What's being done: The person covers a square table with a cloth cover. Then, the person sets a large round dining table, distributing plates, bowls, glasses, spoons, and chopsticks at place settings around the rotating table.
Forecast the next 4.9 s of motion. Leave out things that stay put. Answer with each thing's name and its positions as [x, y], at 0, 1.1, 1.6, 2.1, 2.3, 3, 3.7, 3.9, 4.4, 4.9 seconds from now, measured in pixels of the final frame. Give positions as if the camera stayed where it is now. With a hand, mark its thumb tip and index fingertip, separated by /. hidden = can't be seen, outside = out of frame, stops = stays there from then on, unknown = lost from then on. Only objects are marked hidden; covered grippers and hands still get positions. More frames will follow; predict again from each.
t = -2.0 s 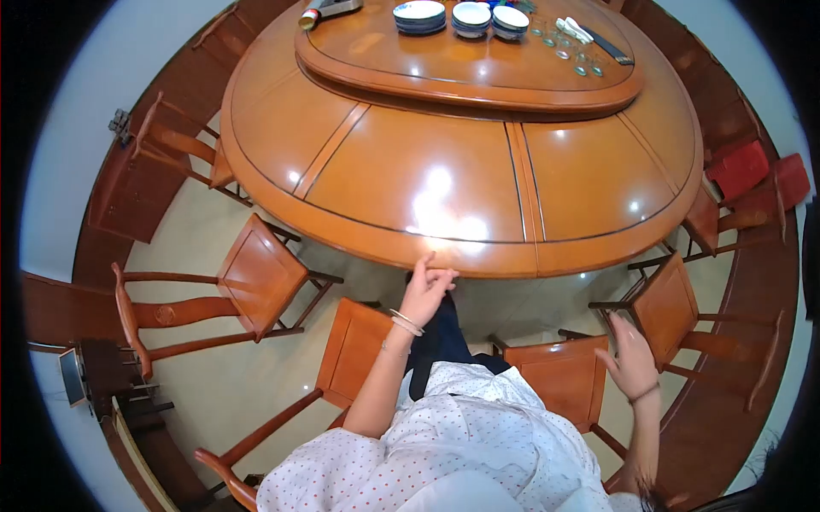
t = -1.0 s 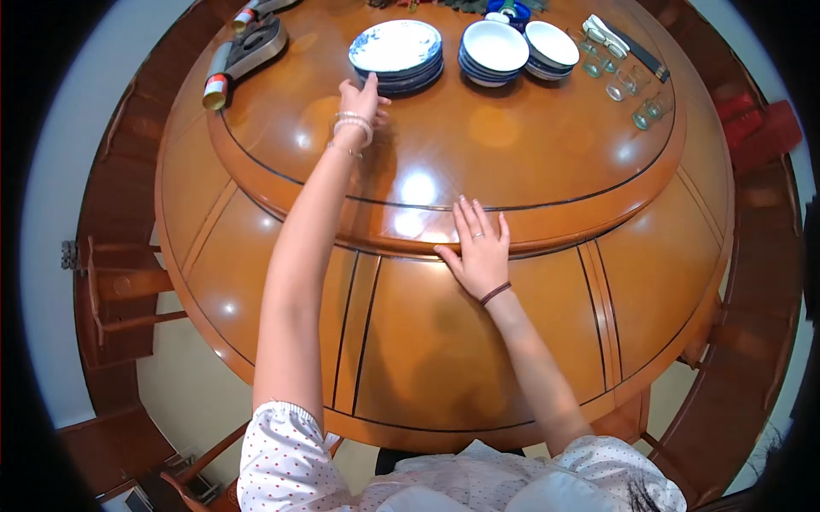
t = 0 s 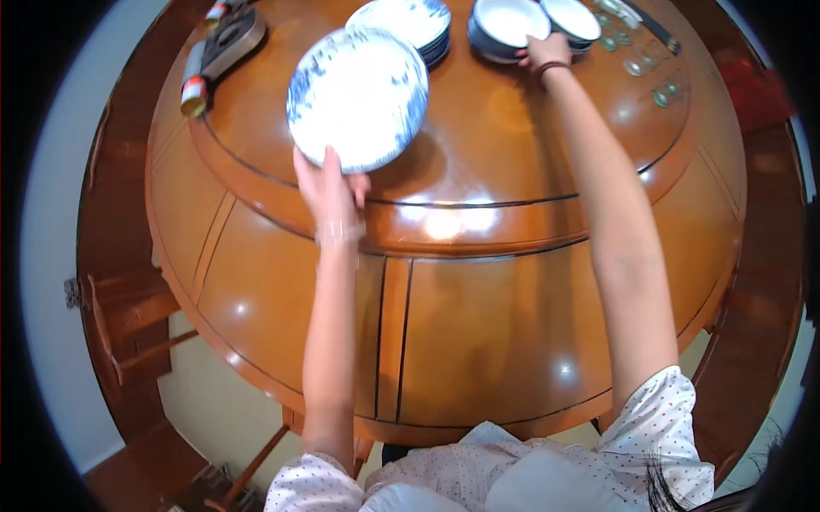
wooden lazy Susan turntable: [442, 96] [442, 96] [442, 96] [485, 69] [486, 65] [456, 78] stops
blue and white plate: [357, 99] [372, 324] [384, 320] stops
white bowl with blue rim: [510, 19] [373, 333] [380, 329] stops
green-tinted drinking glass: [664, 93] [664, 93] [664, 93] [664, 93] [664, 93] [664, 93] [636, 125] [633, 138] [623, 296] [569, 360]
pair of black chopsticks: hidden hidden hidden hidden hidden hidden [669, 70] [677, 91] [682, 111] [685, 143]
left hand: [332, 147]/[317, 134] [356, 358]/[337, 344] [346, 387]/[325, 374] [522, 356]/[496, 349] [642, 306]/[631, 297] [674, 186]/[664, 161] [664, 134]/[646, 111] [665, 145]/[644, 125] [641, 292]/[620, 278] [598, 360]/[571, 351]
right hand: [523, 32]/[535, 40] [394, 346]/[404, 328] [490, 306]/[508, 278] [561, 249]/[586, 215] [547, 261]/[560, 220] [701, 204]/[699, 212] [679, 105]/[680, 93] [687, 130]/[689, 120] [688, 148]/[693, 150] [690, 178]/[689, 173]

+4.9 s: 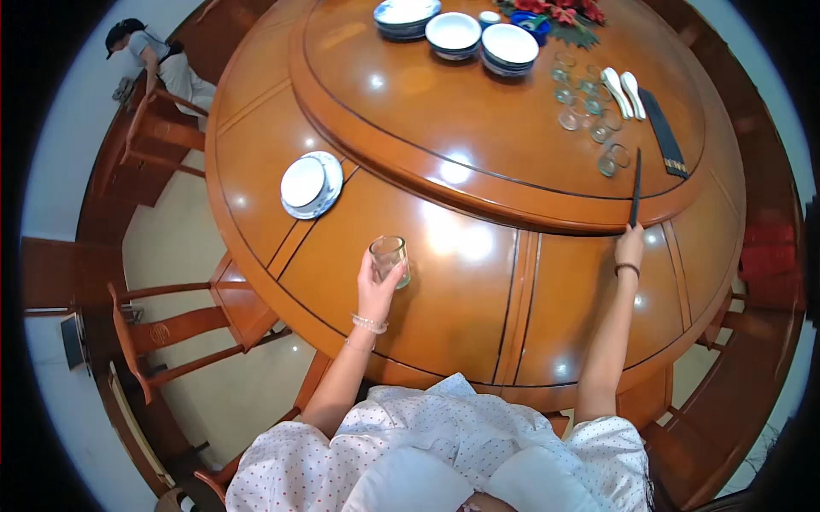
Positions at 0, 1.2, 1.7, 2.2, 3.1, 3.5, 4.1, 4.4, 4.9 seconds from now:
green-tinted drinking glass: [389, 261] [305, 177] stops
pair of black chopsticks: [635, 192] [316, 224] [328, 220] [426, 245] [664, 161] [658, 155] [538, 226] [321, 224] [324, 212]
white ceramic soup spoon: [616, 91] [616, 91] [616, 91] [616, 91] [613, 82] [612, 80] [373, 117] [268, 166] [288, 178]
left hand: [404, 265]/[387, 241] [299, 188]/[299, 161] [292, 185]/[291, 158] [437, 194]/[445, 177] [628, 109]/[621, 86] [625, 94]/[616, 81] [342, 144]/[348, 133] [246, 181]/[253, 175] [260, 187]/[268, 182]
right hand: [629, 226]/[633, 226] [282, 254]/[284, 251] [290, 247]/[292, 244] [373, 269]/[376, 266] [646, 185]/[645, 180] [642, 183]/[641, 178] [487, 239]/[483, 239] [294, 258]/[295, 257] [292, 234]/[294, 233]

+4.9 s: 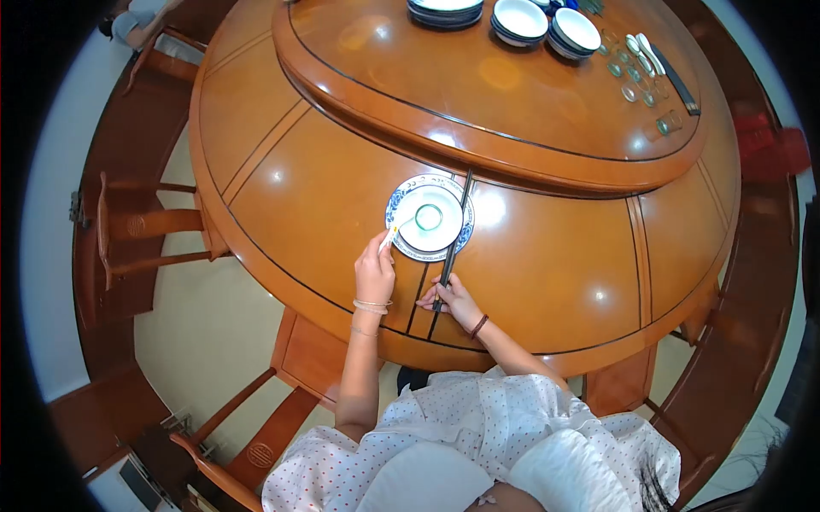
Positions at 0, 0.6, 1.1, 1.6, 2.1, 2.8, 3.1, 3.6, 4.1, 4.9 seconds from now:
blue and white plate: [446, 3] [446, 3] [446, 3] outside outside outside [444, 12] [583, 278] [595, 261] [591, 263]
white bowl with blue rim: [520, 18] [520, 18] [520, 18] [521, 17] [518, 18] [522, 13] [613, 79] [673, 287] [618, 264] [600, 264]
left hand: [384, 246]/[388, 234] [404, 249]/[399, 231] [415, 87]/[401, 73] outside/[408, 7] [432, 5]/[431, 10] [431, 1]/[429, 3] [423, 29]/[416, 29] [568, 298]/[552, 288] [589, 284]/[575, 279] [580, 288]/[564, 278]
right hand: [438, 283]/[436, 281] [445, 281]/[446, 290] [551, 168]/[549, 183] [530, 32]/[539, 41] [535, 32]/[549, 35] [540, 24]/[546, 25] [630, 91]/[629, 85] [678, 298]/[676, 287] [637, 270]/[633, 254] [619, 269]/[614, 254]

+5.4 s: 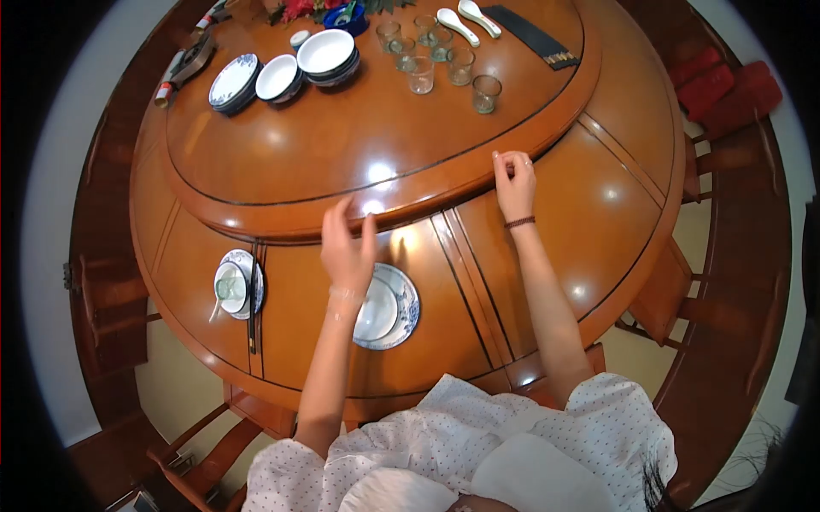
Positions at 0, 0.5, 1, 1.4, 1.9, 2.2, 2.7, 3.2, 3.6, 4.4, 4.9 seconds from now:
clear drinking glass: [422, 76] [419, 74] [420, 79] [423, 79] [347, 198] [358, 307] stops
pair of black chopsticks: hidden hidden hidden hidden hidden hidden hidden hidden hidden [523, 37] [529, 74]
white ceramic soup spoon: [456, 26] [456, 26] [456, 23] [461, 21] [529, 113] [432, 292] [377, 333] [343, 336] [356, 326] stops
left hand: [368, 217]/[347, 199] [440, 78]/[399, 71] [436, 77]/[408, 74] [438, 78]/[409, 73] [362, 203]/[322, 179] [371, 323]/[352, 289] [372, 322]/[349, 292] [350, 351]/[356, 354] [358, 337]/[354, 347] [434, 207]/[419, 202] [489, 206]/[478, 200]
right hand: [497, 155]/[504, 166] [490, 41]/[493, 46] [464, 36]/[473, 39] [475, 26]/[480, 28] [537, 148]/[526, 146] [462, 326]/[452, 326] [408, 364]/[403, 367] [360, 363]/[359, 369] [431, 309]/[436, 320] [535, 72]/[546, 59] [548, 111]/[561, 101]

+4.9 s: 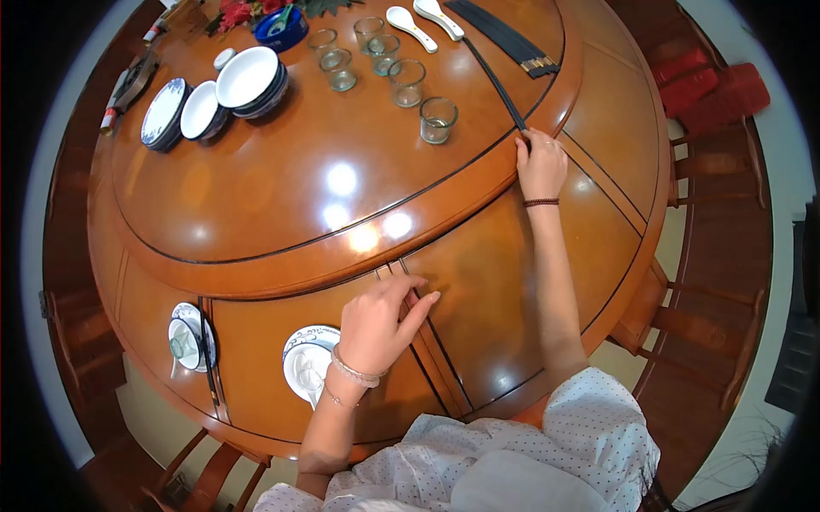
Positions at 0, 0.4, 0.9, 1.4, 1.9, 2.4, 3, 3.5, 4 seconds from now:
blue and white plate: [163, 110] [163, 110] [163, 110] [163, 110] [163, 110] [163, 110] [163, 110] [171, 118] [180, 130]
pair of black chopsticks: [496, 87] [506, 102] [506, 125] [368, 355] [356, 370] stops
left hand: [430, 299]/[418, 288] [434, 361]/[425, 352] [449, 393]/[446, 385] [391, 398]/[407, 397] [359, 402]/[371, 402] [352, 413]/[363, 413] [153, 311]/[162, 295] [156, 142]/[159, 159] [172, 151]/[178, 151]
right hand: [518, 139]/[534, 126] [517, 144]/[534, 146] [513, 181]/[525, 169] [395, 423]/[390, 410] [373, 421]/[370, 423] [371, 412]/[375, 415] [284, 224]/[285, 205] [308, 217]/[304, 197] [268, 156]/[275, 154]

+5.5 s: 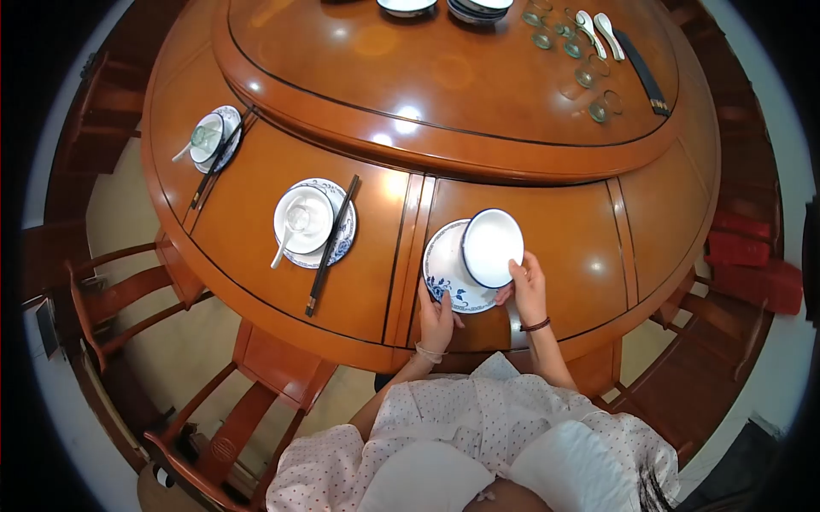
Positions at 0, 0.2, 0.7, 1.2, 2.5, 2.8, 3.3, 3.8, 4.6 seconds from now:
white bowl with blue rim: [492, 248] [481, 259] [484, 266] stops
green-tinted drinking glass: [605, 108] [605, 108] [605, 108] [605, 108] [597, 198] [511, 274] [494, 269] stops
white ceramic soup spoon: [609, 35] [609, 35] [609, 35] [609, 35] [590, 26] [606, 33] [586, 257] [489, 308] [478, 281]
left hand: [447, 294]/[428, 273] [452, 294]/[429, 275] [462, 299]/[427, 294] [594, 167]/[583, 137] [613, 210]/[586, 174] [530, 281]/[507, 262] [509, 281]/[507, 247] [509, 330]/[498, 321] [486, 295]/[469, 310]
right hand: [512, 259]/[511, 252] [503, 265]/[503, 253] [517, 261]/[517, 239] [583, 165]/[593, 144] [576, 41]/[582, 48] [616, 70]/[609, 71] [593, 294]/[590, 295] [509, 343]/[501, 342] [641, 176]/[651, 159]

